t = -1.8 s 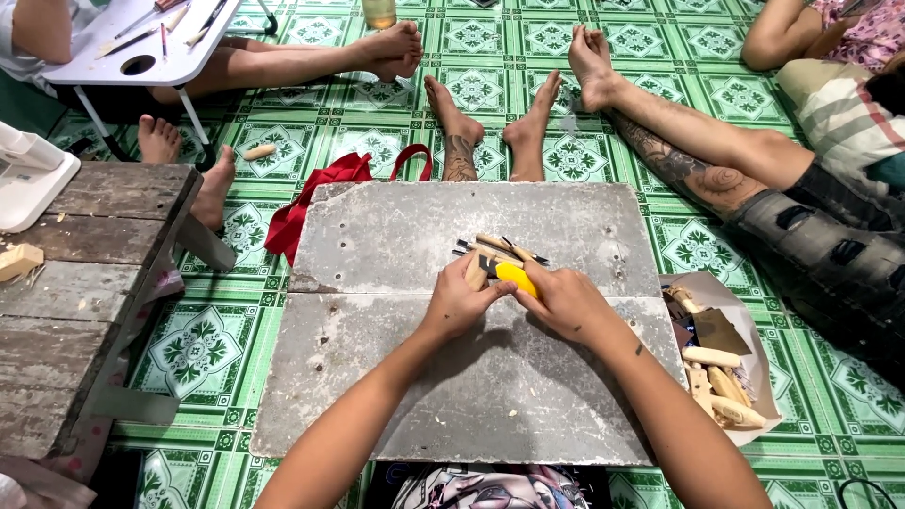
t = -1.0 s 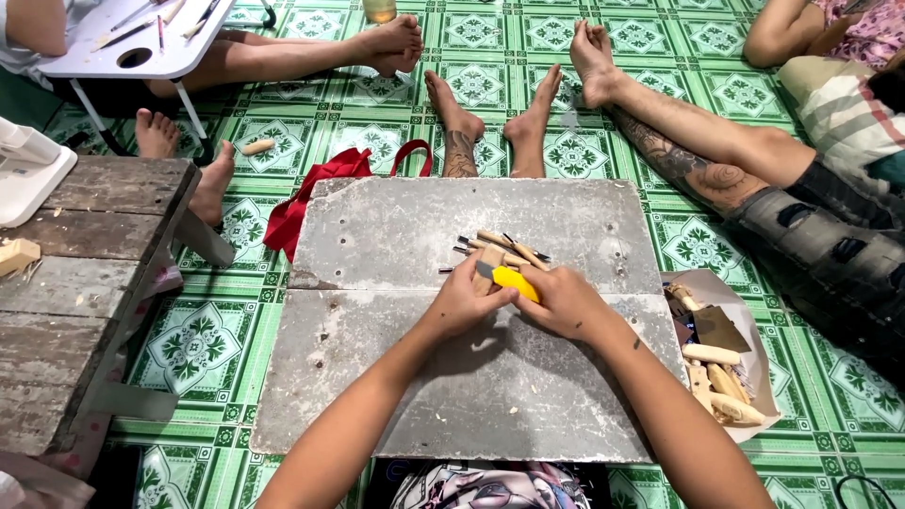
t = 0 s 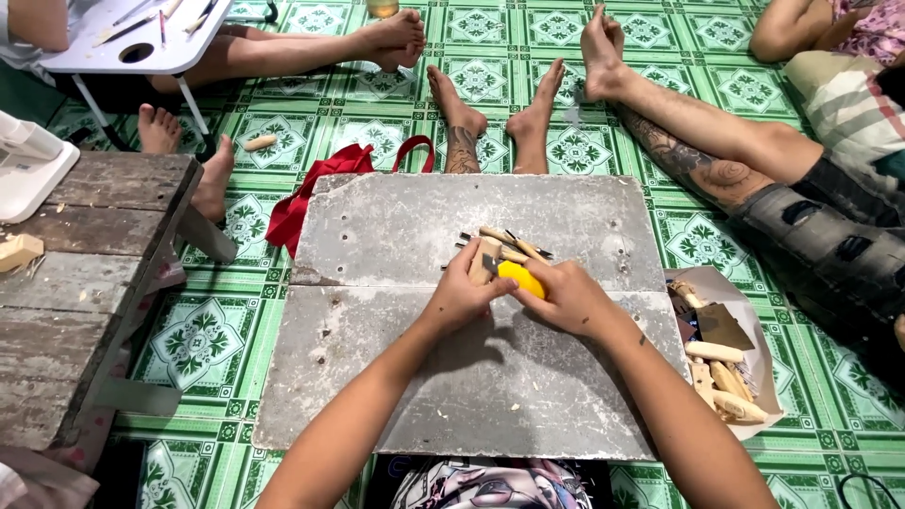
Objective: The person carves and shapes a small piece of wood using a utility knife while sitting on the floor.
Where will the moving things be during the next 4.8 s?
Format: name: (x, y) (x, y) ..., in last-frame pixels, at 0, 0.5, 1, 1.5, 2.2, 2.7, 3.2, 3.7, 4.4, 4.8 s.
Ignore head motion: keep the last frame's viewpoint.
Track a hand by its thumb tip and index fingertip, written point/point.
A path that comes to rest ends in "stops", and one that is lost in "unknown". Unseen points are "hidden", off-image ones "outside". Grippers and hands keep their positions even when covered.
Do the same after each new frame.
left hand: (525, 285)/(501, 259) (513, 286)/(500, 265) (517, 277)/(500, 264) (522, 281)/(496, 263) (515, 284)/(503, 259) (518, 282)/(503, 260) (498, 276)/(500, 249) (508, 285)/(494, 242) stops
right hand: (516, 293)/(526, 286) (514, 294)/(524, 291) (518, 288)/(531, 287) (516, 284)/(529, 283) (518, 293)/(528, 287) (520, 291)/(532, 286) (521, 278)/(527, 261) (518, 292)/(508, 267) (519, 290)/(500, 254) (517, 286)/(503, 254)

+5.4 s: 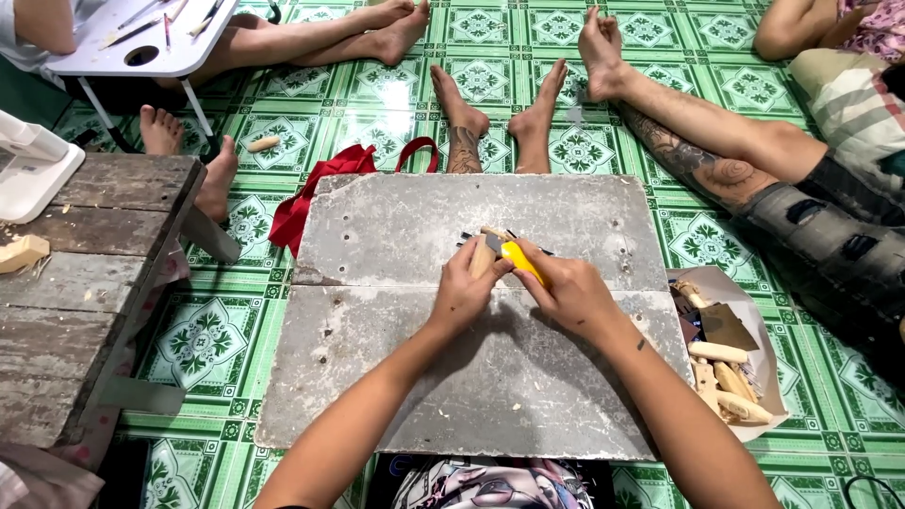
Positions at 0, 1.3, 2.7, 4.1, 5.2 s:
left hand: (517, 262)/(504, 250) (519, 269)/(499, 261) (516, 282)/(500, 246) (519, 276)/(501, 243) (521, 277)/(502, 243)

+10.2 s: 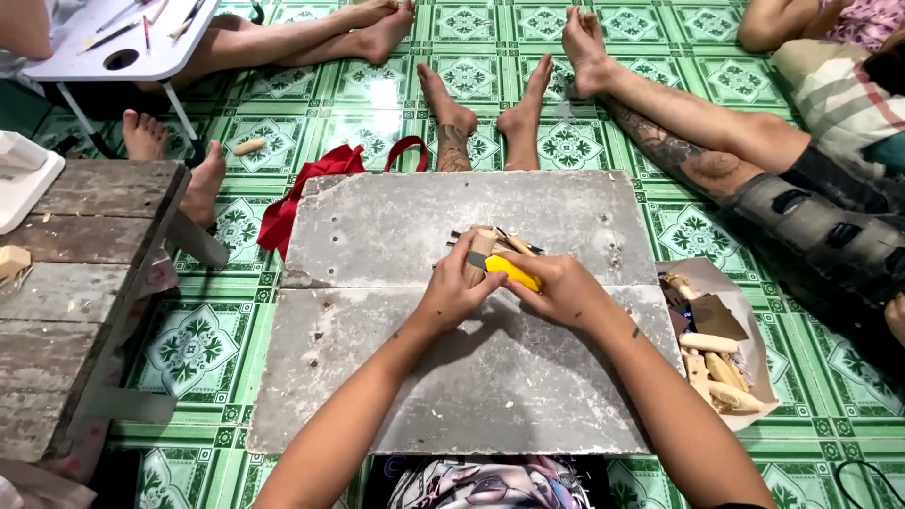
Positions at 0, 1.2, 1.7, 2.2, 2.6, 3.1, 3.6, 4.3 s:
left hand: (508, 277)/(489, 231) (511, 274)/(493, 237) (506, 275)/(493, 243) (505, 274)/(490, 240) (508, 269)/(489, 239) (507, 257)/(484, 240) (506, 272)/(491, 249) (503, 258)/(482, 244)

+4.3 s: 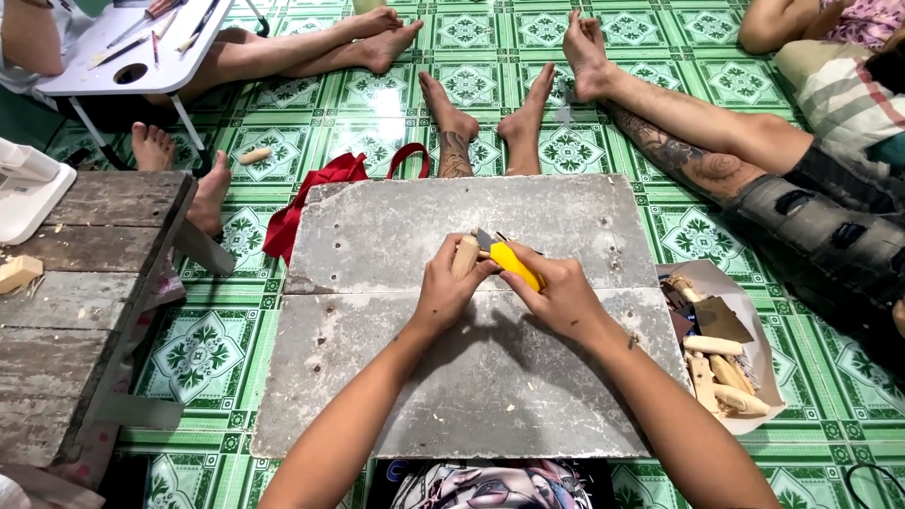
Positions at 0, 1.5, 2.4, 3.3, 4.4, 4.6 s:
yellow utility knife: (511, 263) (506, 265) (521, 264) (530, 242) (520, 251) (517, 255)
small cylindrical piece of wood: (465, 257) (474, 261) (476, 269) (476, 274) (476, 260) (470, 256)
left hand: (502, 262)/(482, 248) (489, 270)/(488, 269) (497, 286)/(497, 262) (498, 268)/(495, 249) (493, 267)/(488, 247) (487, 261)/(483, 244)
right hand: (508, 278)/(501, 246) (518, 268)/(497, 258) (521, 269)/(529, 278) (540, 246)/(525, 249) (530, 268)/(522, 249) (527, 272)/(519, 248)

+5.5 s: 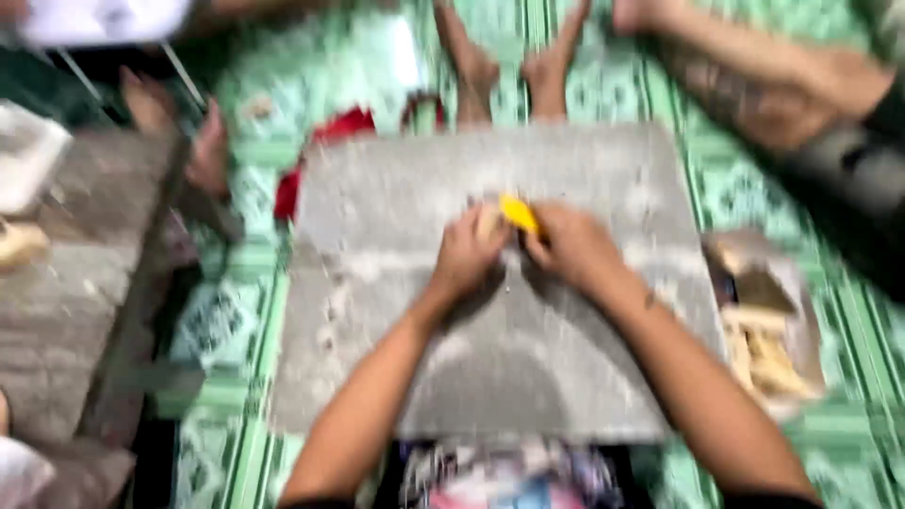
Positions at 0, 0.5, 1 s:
yellow utility knife: (519, 215) (532, 224) (594, 267)
left hand: (517, 231)/(500, 227) (500, 238)/(493, 235) (506, 247)/(503, 235)
right hand: (534, 244)/(532, 215) (540, 246)/(537, 217) (538, 331)/(501, 306)

